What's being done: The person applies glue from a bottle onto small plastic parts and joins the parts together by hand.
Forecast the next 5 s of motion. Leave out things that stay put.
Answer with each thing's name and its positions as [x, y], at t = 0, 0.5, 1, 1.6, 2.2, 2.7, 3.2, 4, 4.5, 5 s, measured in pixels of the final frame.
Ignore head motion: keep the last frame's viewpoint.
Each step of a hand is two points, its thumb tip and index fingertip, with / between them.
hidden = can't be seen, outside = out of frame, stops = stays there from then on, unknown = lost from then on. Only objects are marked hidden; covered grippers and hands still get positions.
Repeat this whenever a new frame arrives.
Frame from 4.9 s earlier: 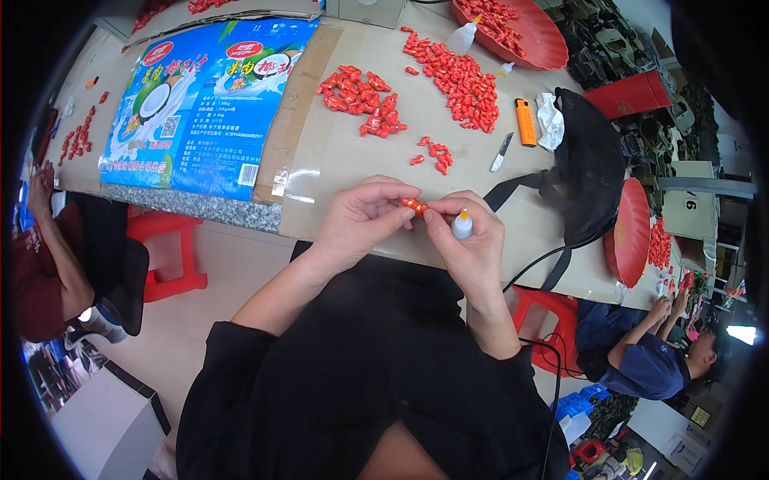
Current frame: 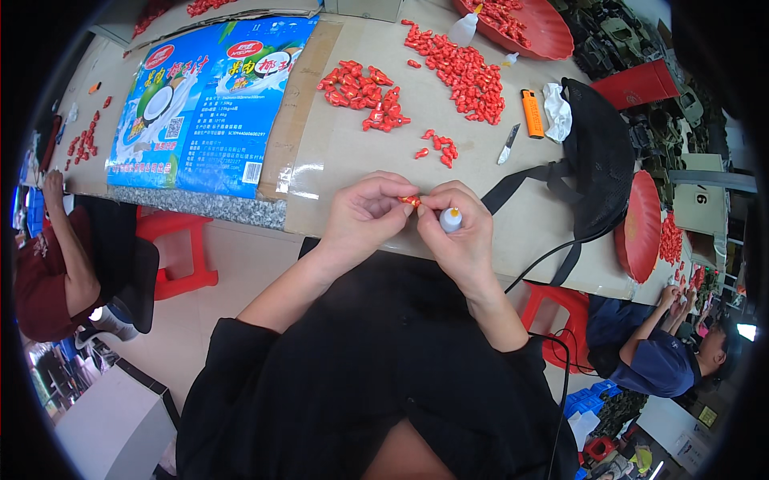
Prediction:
white glue bottle with yellow nozzle: [451, 220] [458, 220] [465, 220] [468, 215] [464, 211] [466, 208] [463, 205] [460, 199] [457, 202] [454, 203]
small red plastic piece: [418, 203] [419, 203] [429, 198] [432, 195] [431, 193] [430, 200] [425, 203] hidden hidden hidden
left hand: [409, 211]/[417, 193] [409, 209]/[417, 193] [408, 204]/[418, 175] [410, 206]/[419, 181] [407, 204]/[417, 184] [415, 206]/[420, 190] [415, 209]/[419, 192] [408, 203]/[413, 189] stops

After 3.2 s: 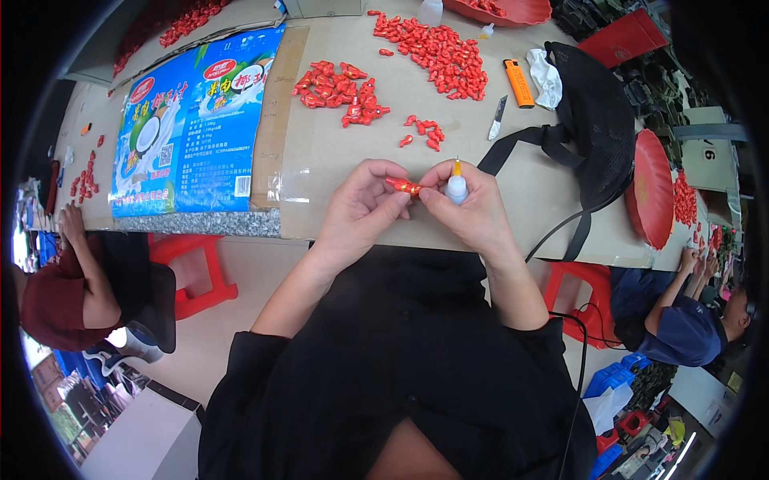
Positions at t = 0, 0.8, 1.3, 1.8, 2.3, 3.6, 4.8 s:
white glue bottle with yellow nozzle: [457, 187] [453, 181] [449, 185] [447, 186] [448, 184] [467, 171] [464, 194]
crumpled white tissue: [544, 78] [544, 78] [544, 78] [544, 78] [544, 78] [544, 78] [430, 193]
left hand: [407, 198]/[409, 180] [400, 192]/[403, 178] [398, 196]/[403, 184] [397, 196]/[403, 182] [397, 195]/[403, 180] [393, 186]/[396, 173] [409, 200]/[415, 188]
right hand: [424, 193]/[428, 187] [423, 193]/[424, 189] [418, 197]/[424, 196] [419, 197]/[424, 196] [419, 195]/[422, 195] [442, 169]/[440, 164] [429, 193]/[429, 180]

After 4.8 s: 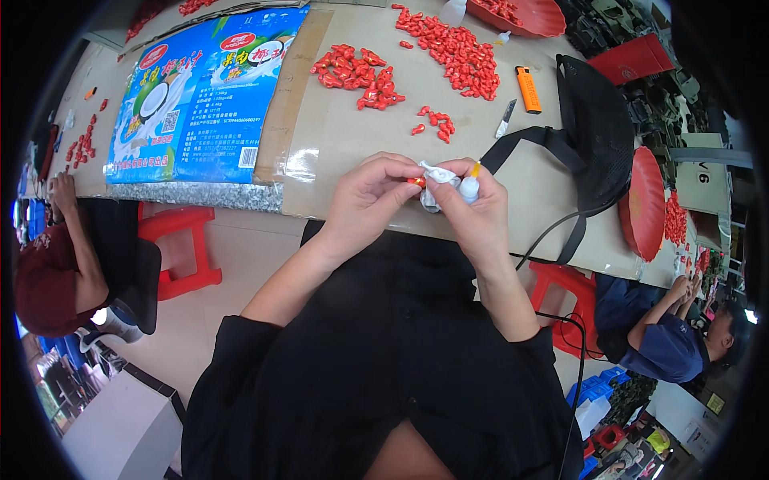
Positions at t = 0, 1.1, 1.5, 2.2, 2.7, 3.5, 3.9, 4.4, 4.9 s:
white glue bottle with yellow nozzle: [470, 187] [441, 223] [544, 185] [489, 161] [489, 170] [493, 163] [502, 155] [501, 157] [495, 183]
red plastic figurine body: [416, 182] [408, 168] [411, 169] [466, 77] hidden hidden hidden hidden hidden
crumpled white tissue: [436, 184] [436, 180] [519, 155] stops
left hand: [415, 188]/[423, 177] [409, 178]/[415, 164] [406, 182]/[404, 165] [466, 83]/[469, 70] [501, 29]/[509, 24] [389, 99]/[388, 79] [396, 159]/[413, 137] [424, 174]/[421, 148] [419, 176]/[416, 150]
right hand: [435, 183]/[436, 171] [436, 205]/[436, 187] [528, 163]/[547, 145] [479, 160]/[484, 139] [485, 173]/[493, 147] [494, 163]/[502, 147] [513, 163]/[504, 145] [502, 165]/[503, 143] [490, 193]/[505, 171]

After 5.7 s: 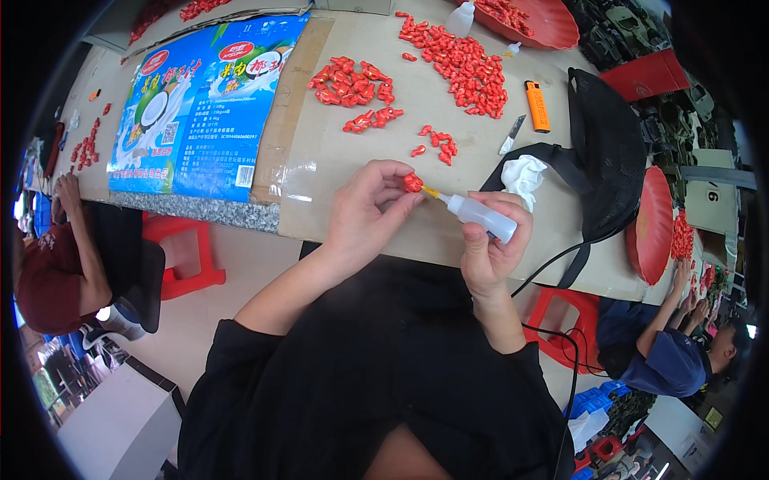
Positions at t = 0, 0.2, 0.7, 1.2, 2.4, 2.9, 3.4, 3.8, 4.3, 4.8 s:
right hand: [462, 228]/[494, 204] [461, 228]/[495, 204] [463, 227]/[496, 204] [468, 224]/[497, 204] [477, 218]/[496, 196] stops

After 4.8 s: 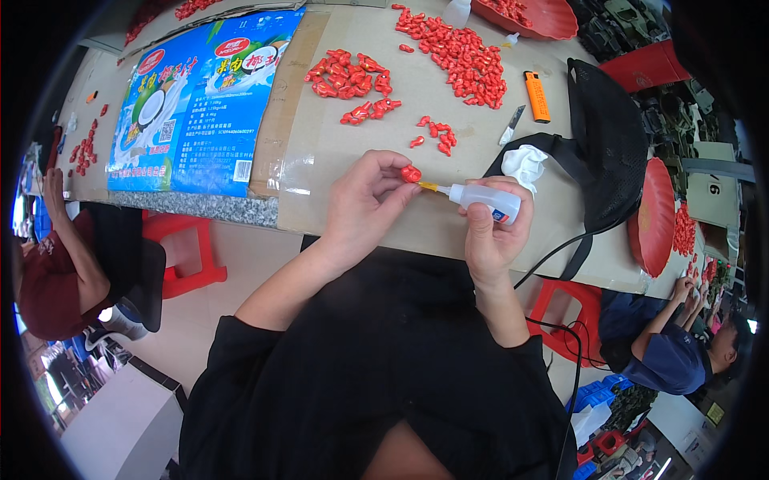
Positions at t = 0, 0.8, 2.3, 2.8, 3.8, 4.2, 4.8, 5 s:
white glue bottle with yellow nozzle: [484, 200] [485, 202] [516, 184] [558, 205] [471, 149] [494, 173] [493, 192] [491, 206]
red plastic figurine body: [411, 174] [408, 173] [412, 164] [412, 160] [404, 154] [415, 164] [425, 187] [424, 189]
small red plastic piece: hidden hidden hidden hidden hidden [456, 162] [444, 186] [442, 192]
left hand: [415, 188]/[408, 167] [417, 187]/[404, 167] [418, 182]/[410, 153] [419, 179]/[411, 149] [402, 168]/[405, 143] [400, 170]/[423, 155] [409, 187]/[435, 176] [408, 189]/[435, 179]
right hand: [477, 207]/[494, 186] [472, 211]/[493, 187] [541, 185]/[519, 160] [588, 206]/[561, 179] [455, 150]/[466, 142] [467, 163]/[464, 156] [453, 193]/[454, 183] [449, 201]/[453, 193]

